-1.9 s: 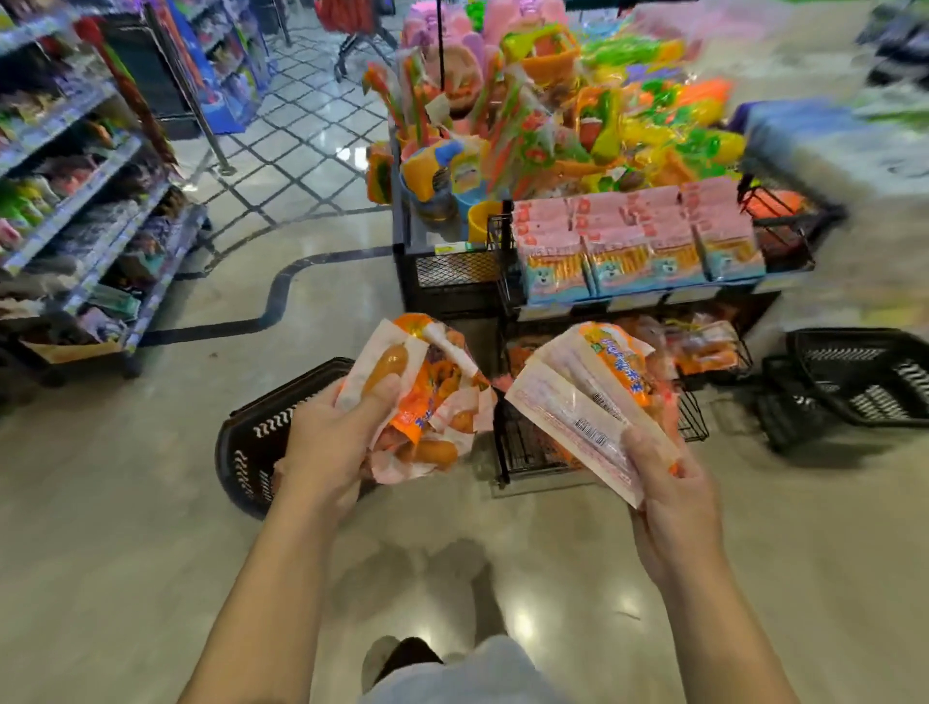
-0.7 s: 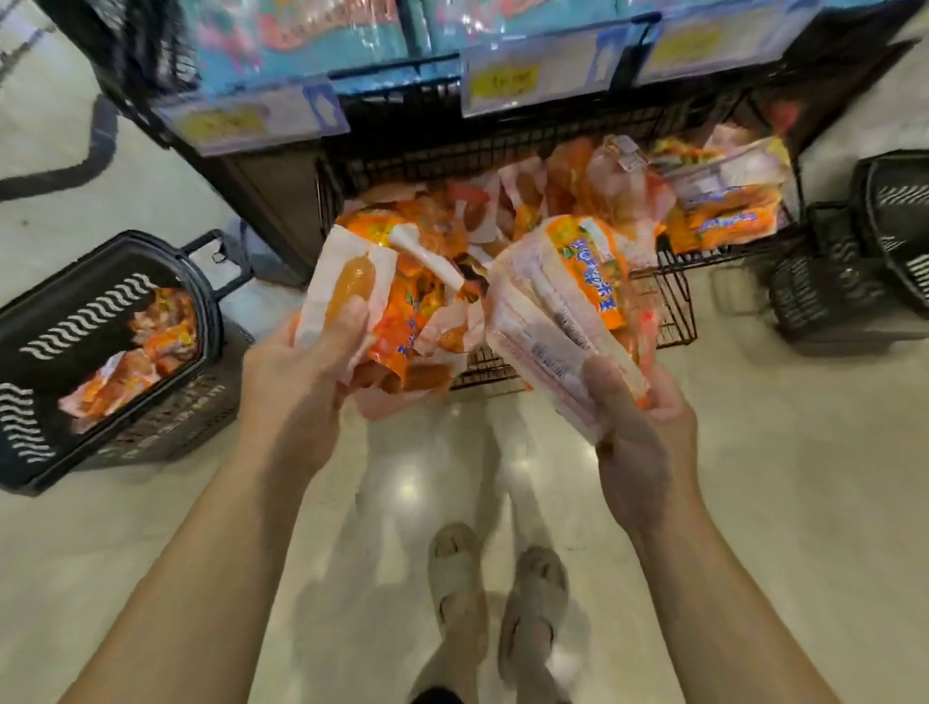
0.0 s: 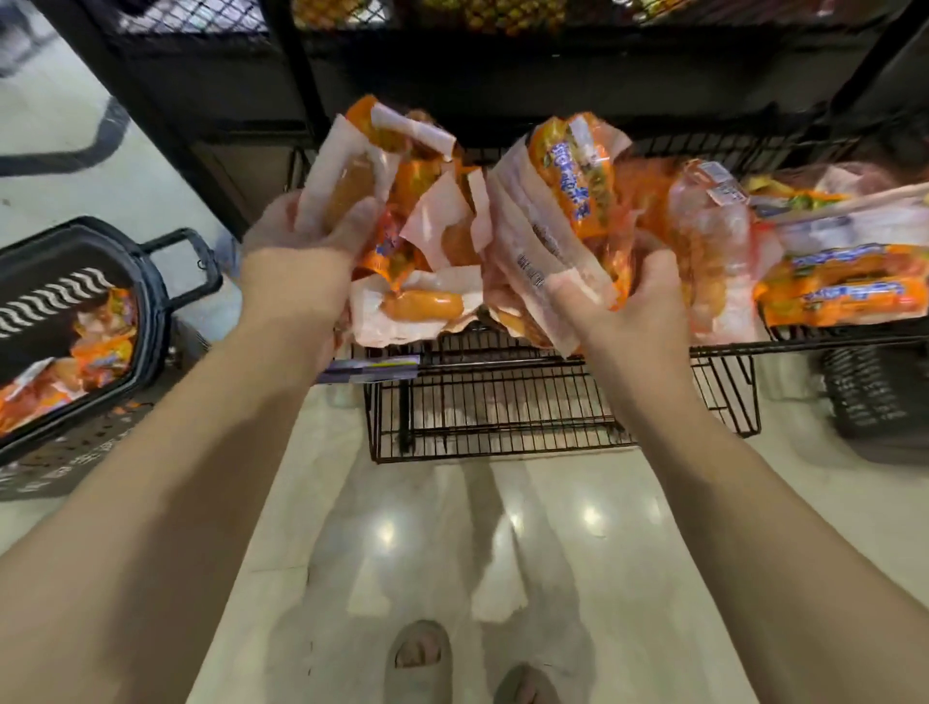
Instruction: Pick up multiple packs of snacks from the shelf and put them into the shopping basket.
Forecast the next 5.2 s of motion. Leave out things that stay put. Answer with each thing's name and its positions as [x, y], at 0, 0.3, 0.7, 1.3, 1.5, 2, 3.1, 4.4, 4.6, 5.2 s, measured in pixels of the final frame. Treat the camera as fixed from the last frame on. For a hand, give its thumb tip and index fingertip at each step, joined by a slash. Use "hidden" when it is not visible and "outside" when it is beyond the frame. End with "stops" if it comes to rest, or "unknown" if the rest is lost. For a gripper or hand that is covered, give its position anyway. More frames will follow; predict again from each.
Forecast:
orange and white sausage snack bundle: [406, 229] [413, 239] [407, 244] [387, 260] [387, 260] [387, 260] [387, 260] hidden hidden hidden
orange sausage snack bundle with pale wrapper backs: [559, 225] [561, 215] [528, 208] [549, 246] [549, 246] [549, 246] [549, 246] hidden hidden hidden
left hand: [372, 191]/[341, 186] [393, 244]/[371, 186] [404, 267]/[376, 197] outside/[114, 689] unknown
right hand: [552, 276]/[603, 247] [504, 292]/[596, 230] [469, 281]/[533, 302] outside/[882, 641] unknown

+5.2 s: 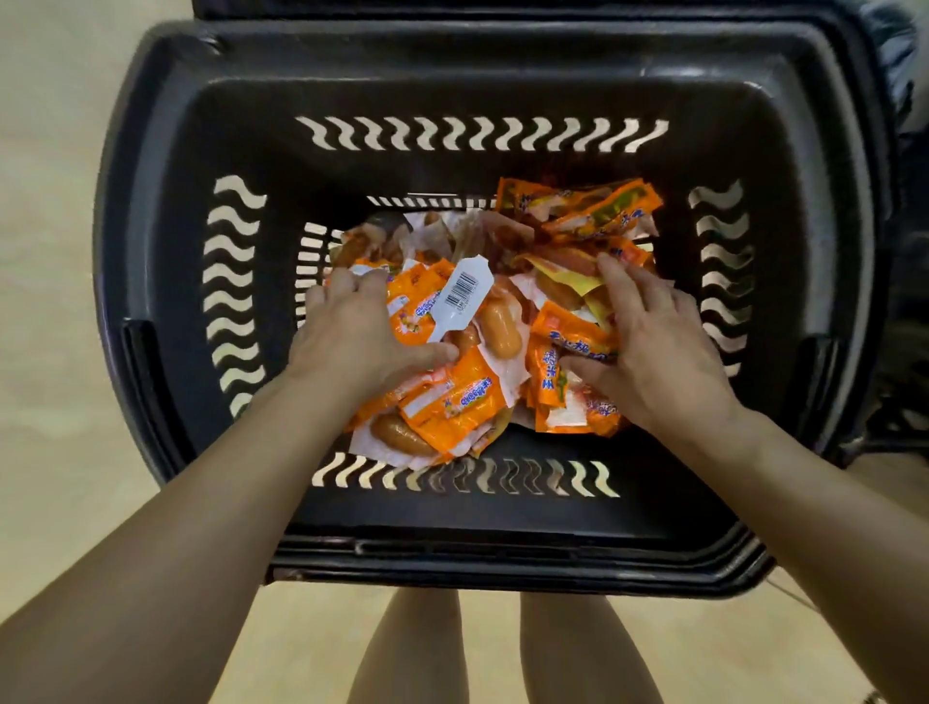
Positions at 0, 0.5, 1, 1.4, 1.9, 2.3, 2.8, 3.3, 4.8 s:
orange snack bundle with barcode tag: [440, 363] [433, 363] [411, 367] [382, 350] hidden hidden hidden hidden hidden
orange snack bundle in red netting: [578, 312] [599, 299] [622, 310] [688, 324] outside hidden hidden hidden hidden
left hand: [454, 350]/[380, 265] [439, 335]/[386, 275] [396, 333]/[376, 323] [372, 317]/[354, 292] outside unknown
right hand: [560, 357]/[610, 249] [607, 282]/[605, 241] [634, 297]/[636, 261] [712, 319]/[719, 309] outside unknown

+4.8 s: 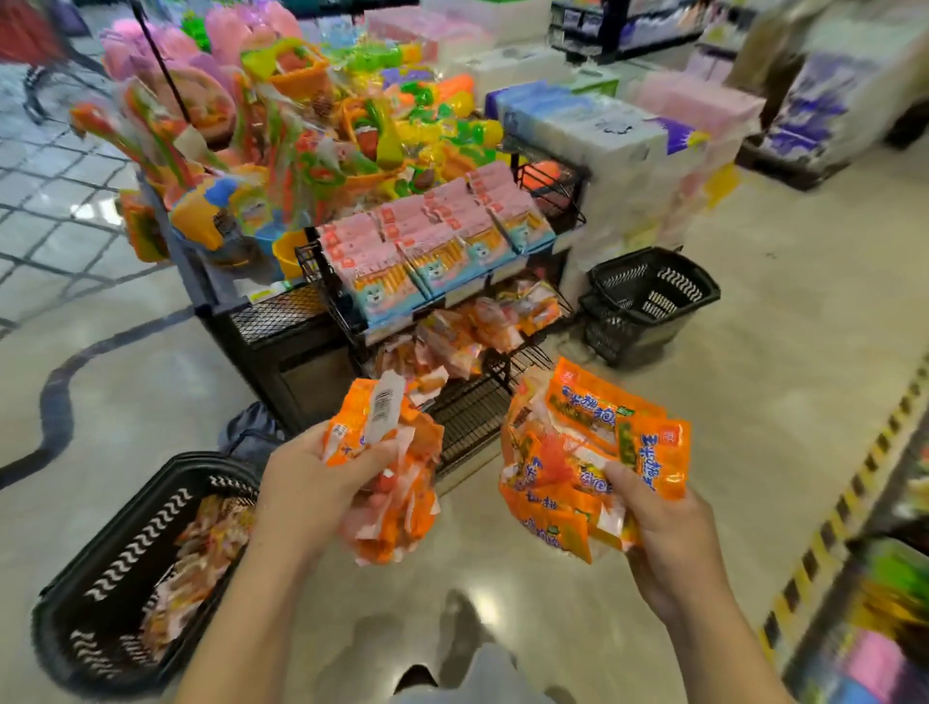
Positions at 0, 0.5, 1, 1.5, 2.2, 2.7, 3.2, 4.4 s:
orange snack bundle with barcode tag: [388, 467] [602, 419] [581, 324] [545, 307] [501, 307] [497, 308] [495, 313] [585, 260]
orange snack bundle in red netting: [588, 457] [748, 407] [686, 319] [602, 307] [544, 288] [532, 295] [528, 295] [619, 244]
left hand: [394, 448]/[387, 433] [605, 400]/[594, 390] [578, 320]/[572, 315] [542, 309]/[537, 304] [507, 306]/[498, 302] [506, 303]/[480, 292] [512, 305]/[482, 290] [599, 358]/[559, 360]
right hand: [606, 467]/[604, 452] [768, 415]/[763, 403] [699, 324]/[697, 319] [611, 310]/[606, 308] [549, 291]/[551, 287] [544, 283]/[552, 272] [530, 304]/[532, 284] [639, 308]/[617, 295]

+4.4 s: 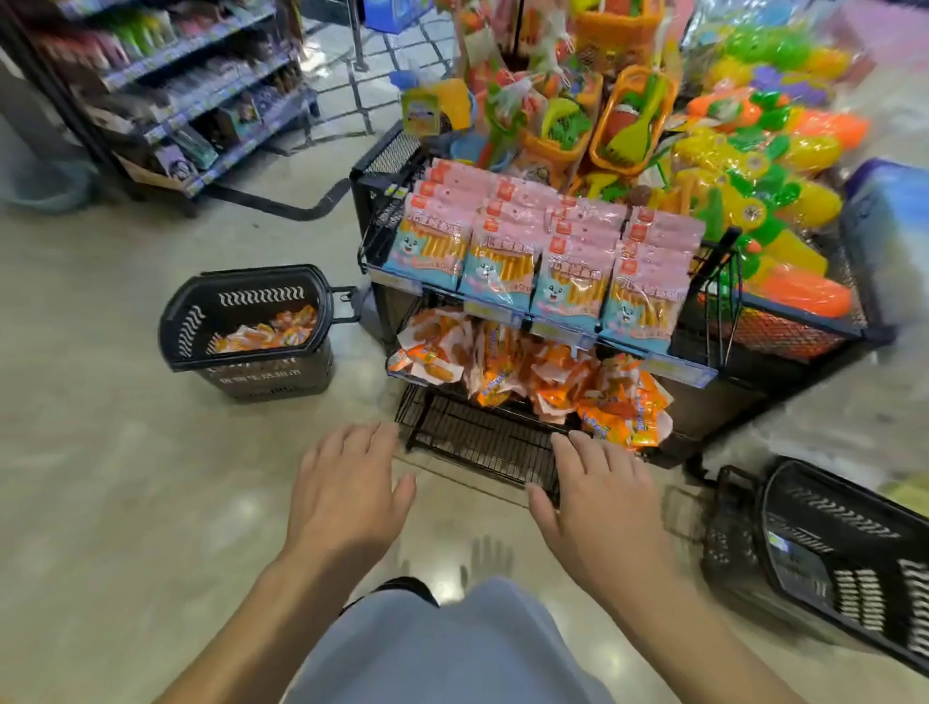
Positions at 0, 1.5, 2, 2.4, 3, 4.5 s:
yellow-edged sausage snack bundle: [247, 340] [247, 340] [247, 340] [247, 340] [247, 340] [230, 332]
left hand: [411, 470]/[390, 428] outside [51, 207]/[48, 203] [174, 276]/[169, 271] [250, 347]/[241, 325] [232, 337]/[229, 332]
right hand: [537, 486]/[566, 454] [137, 228]/[160, 206] [138, 223]/[166, 213] [215, 270]/[239, 265] [266, 346]/[292, 326] [273, 336]/[294, 329]

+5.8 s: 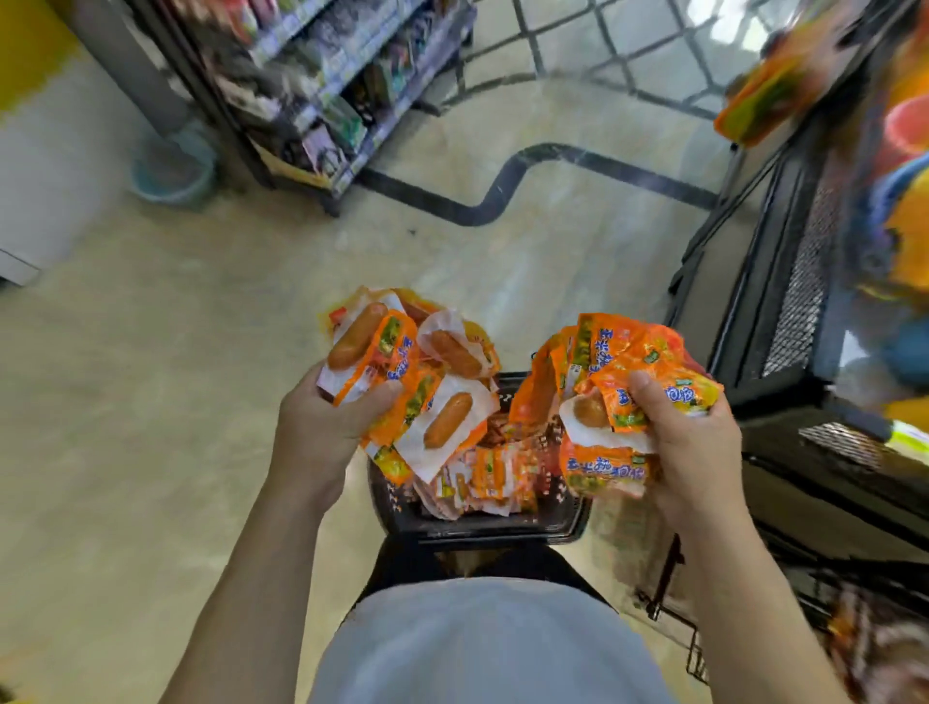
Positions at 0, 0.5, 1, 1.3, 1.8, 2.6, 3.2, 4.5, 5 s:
yellow-edged sausage snack bundle: [406, 380] [397, 386] outside outside outside outside outside outside outside
bright orange sausage snack bundle: [613, 402] [703, 480] outside outside hidden outside outside outside outside
left hand: [397, 392]/[382, 363] [370, 397]/[361, 333] outside/[525, 694] outside outside outside outside outside outside
right hand: [624, 378]/[654, 370] [785, 484]/[817, 439] outside unknown

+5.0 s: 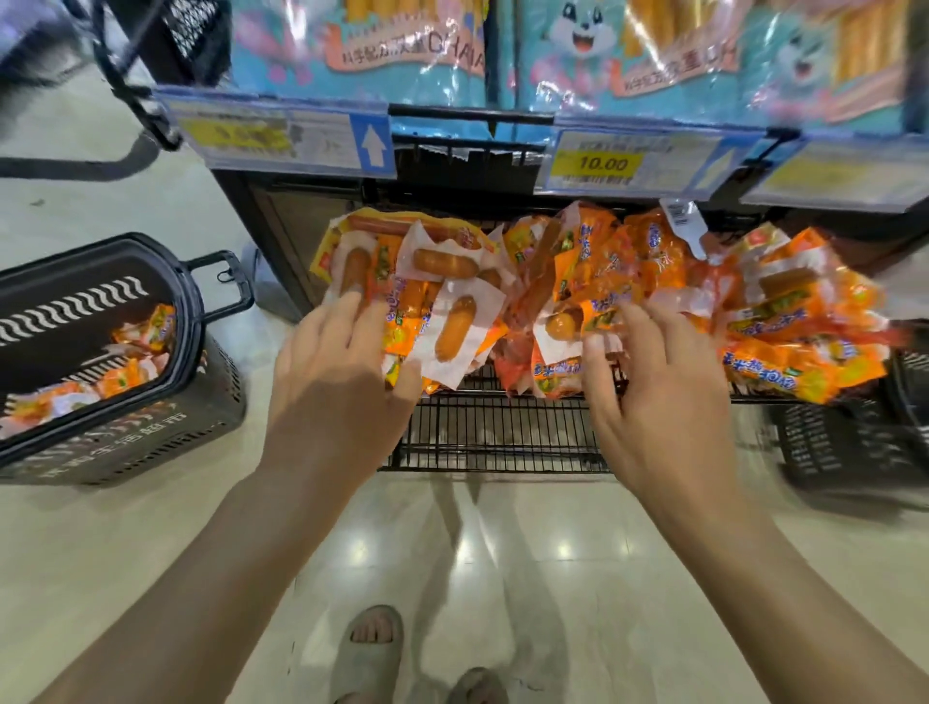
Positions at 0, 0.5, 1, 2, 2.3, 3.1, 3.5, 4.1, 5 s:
white and orange sausage packet bunch: hidden [44, 411] [44, 411] [44, 411] [44, 411] [44, 411] [44, 411] [39, 416] [12, 411]
orange sausage packet bunch: hidden [142, 377] [142, 377] [142, 377] [142, 377] [142, 377] [142, 377] [122, 388] [121, 385]
left hand: [400, 361]/[374, 313] outside unknown
right hand: [597, 345]/[627, 306] outside unknown

